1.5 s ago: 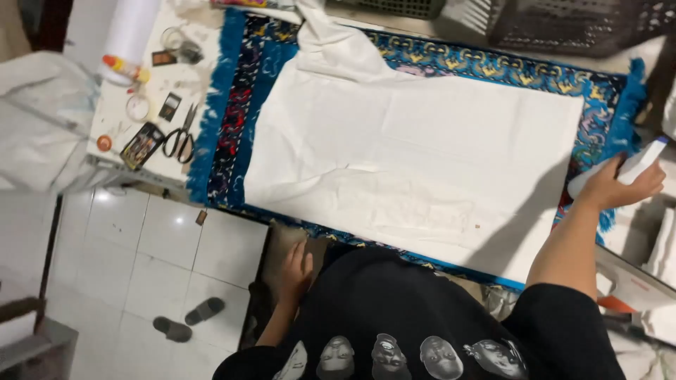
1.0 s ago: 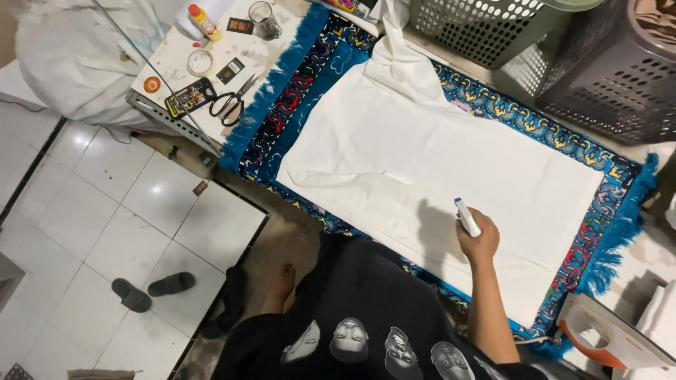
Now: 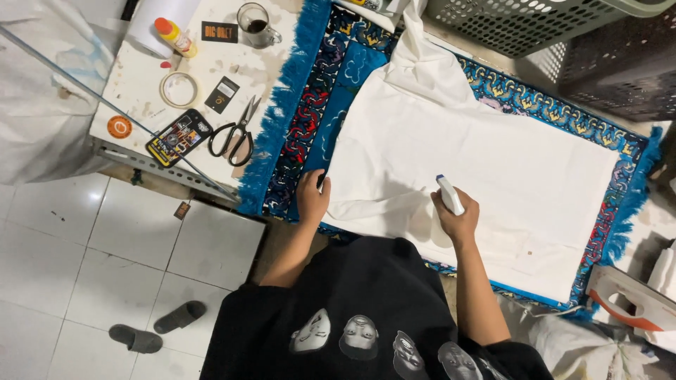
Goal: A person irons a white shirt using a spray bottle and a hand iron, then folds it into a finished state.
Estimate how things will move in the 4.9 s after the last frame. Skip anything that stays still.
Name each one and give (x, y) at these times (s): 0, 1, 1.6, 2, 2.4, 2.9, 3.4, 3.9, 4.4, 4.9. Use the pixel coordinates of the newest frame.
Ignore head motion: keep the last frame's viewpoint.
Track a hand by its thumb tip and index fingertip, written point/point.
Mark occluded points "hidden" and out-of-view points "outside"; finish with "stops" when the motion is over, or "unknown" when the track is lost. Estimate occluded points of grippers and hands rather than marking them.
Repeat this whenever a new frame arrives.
white spray bottle: (446, 209) (547, 257) (541, 255) (644, 221) (640, 210) (665, 215) stops
iron with orange handle: (631, 301) (631, 301) (631, 301) (631, 301) (631, 301) (631, 301) (635, 293) (534, 207) (561, 156) (535, 223)
left hand: (326, 176)/(323, 169) (333, 179)/(325, 167) (413, 220)/(416, 205) (440, 247)/(450, 237) (438, 257)/(449, 247) (441, 260)/(448, 249) (439, 259)/(445, 248) (444, 255)/(444, 248) (436, 259)/(445, 249) (449, 257)/(449, 248)
right hand: (434, 195)/(439, 193) (561, 232)/(570, 235) (545, 229)/(552, 234) (665, 217)/outside (661, 204)/outside (571, 313)/(591, 328) (633, 298)/(652, 305) (551, 220)/(548, 203) (575, 154)/(582, 151) (550, 238)/(545, 227)

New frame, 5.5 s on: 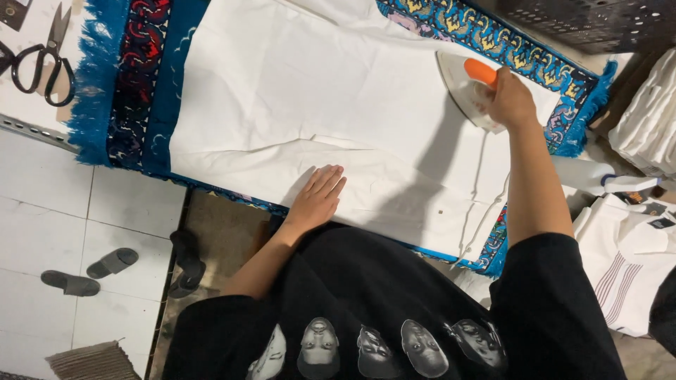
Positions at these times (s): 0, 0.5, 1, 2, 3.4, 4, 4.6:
iron with orange handle: (473, 87) (432, 163) (450, 91) (422, 102) (399, 96) (524, 122) (469, 171)
left hand: (337, 198)/(346, 179) (328, 190)/(333, 170) (338, 138)/(333, 113) (340, 129)/(335, 113) (329, 131)/(333, 115) (331, 129)/(328, 116) (336, 127)/(329, 116)
right hand: (483, 96)/(495, 82) (447, 183)/(449, 172) (458, 109)/(473, 89) (439, 123)/(445, 101) (413, 113)/(416, 93) (536, 125)/(556, 122) (489, 185)/(491, 168)

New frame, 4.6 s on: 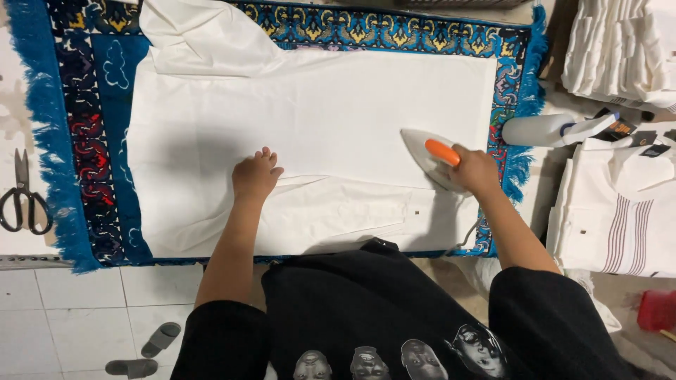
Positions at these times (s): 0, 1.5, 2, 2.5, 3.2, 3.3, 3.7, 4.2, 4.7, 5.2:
iron with orange handle: (437, 158) (385, 143) (450, 123) (460, 110) (358, 120) (365, 97) (334, 132) (319, 83) (285, 148) (257, 156)
left hand: (279, 168)/(272, 159) (279, 162)/(275, 156) (277, 163)/(275, 155) (279, 165)/(277, 155) (282, 164)/(281, 151) (283, 165)/(283, 150) (284, 164)/(285, 148) (219, 172)/(196, 154) (165, 163)/(153, 157) (169, 167)/(161, 160)
right hand: (454, 170)/(452, 152) (401, 158)/(402, 147) (449, 127)/(457, 125) (461, 113)/(473, 108) (367, 123)/(377, 114) (372, 97)/(382, 91) (343, 138)/(350, 128) (325, 85)/(334, 70) (300, 154)/(304, 145) (265, 172)/(282, 160)

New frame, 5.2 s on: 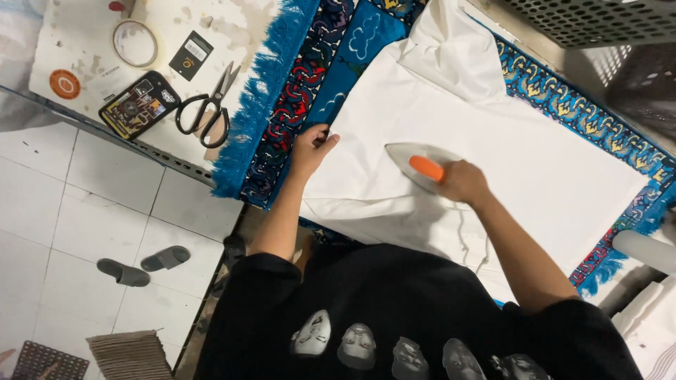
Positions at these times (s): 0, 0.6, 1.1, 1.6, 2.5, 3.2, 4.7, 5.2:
iron with orange handle: (426, 167) (402, 105) (422, 175) (420, 168) (398, 113) (405, 181) (479, 192) (608, 214)
right hand: (431, 186)/(444, 180) (409, 111)/(413, 110) (436, 195)/(439, 187) (433, 188)/(443, 179) (399, 127)/(410, 123) (418, 200)/(428, 195) (482, 213)/(481, 203) (611, 211)/(611, 223)

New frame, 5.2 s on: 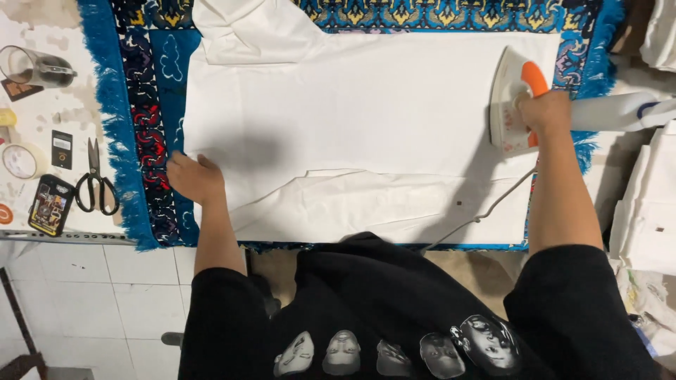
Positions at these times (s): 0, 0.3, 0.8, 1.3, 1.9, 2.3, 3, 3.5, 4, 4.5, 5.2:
white shirt: (364, 132) (364, 132) (364, 132) (364, 132) (364, 132) (364, 132) (363, 139) (360, 165) (354, 178) stops
iron with orange handle: (518, 101) (534, 165) (615, 201) (596, 227) (605, 233) stops
left hand: (198, 157)/(179, 156) (307, 186)/(298, 170) (376, 239)/(389, 224) (379, 239)/(392, 223) (277, 151)/(273, 137) (222, 43)/(205, 33) (192, 14)/(190, 9) (174, 149)/(164, 142) (194, 227)/(169, 218) (191, 262)/(170, 269) (243, 282)/(233, 287)
right hand: (522, 96)/(536, 108) (541, 171)/(548, 171) (607, 208)/(639, 211) (575, 231)/(593, 239) (514, 229)/(522, 230) (508, 99)/(501, 84) (520, 59)/(519, 55) (548, 139)/(528, 126) (533, 179)/(524, 163) (526, 209)/(526, 184) (513, 221)/(521, 201)

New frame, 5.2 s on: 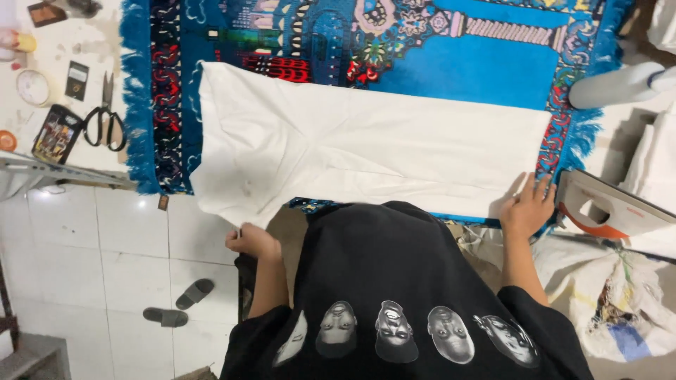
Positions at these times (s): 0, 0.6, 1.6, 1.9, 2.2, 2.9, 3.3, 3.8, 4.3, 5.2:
white spray bottle: (619, 85) (619, 85) (619, 85) (619, 85) (619, 85) (619, 85) (619, 85) (619, 85) (593, 86) (322, 189)
left hand: (248, 225)/(236, 231) (233, 78)/(214, 81) (194, 67)/(201, 70) (239, 68)/(226, 55) (341, 112)/(343, 89) (243, 70)/(232, 50) (336, 136)/(329, 110) (338, 189)/(332, 162) (278, 245)/(267, 235) (225, 188)/(213, 175)
right hand: (522, 192)/(533, 170) (517, 126)/(541, 107) (513, 123)/(538, 103) (508, 122)/(541, 105) (476, 117)/(498, 93) (503, 112)/(532, 98) (484, 183)/(499, 170) (618, 63)/outside (616, 67)/(664, 75) (302, 175)/(303, 166)

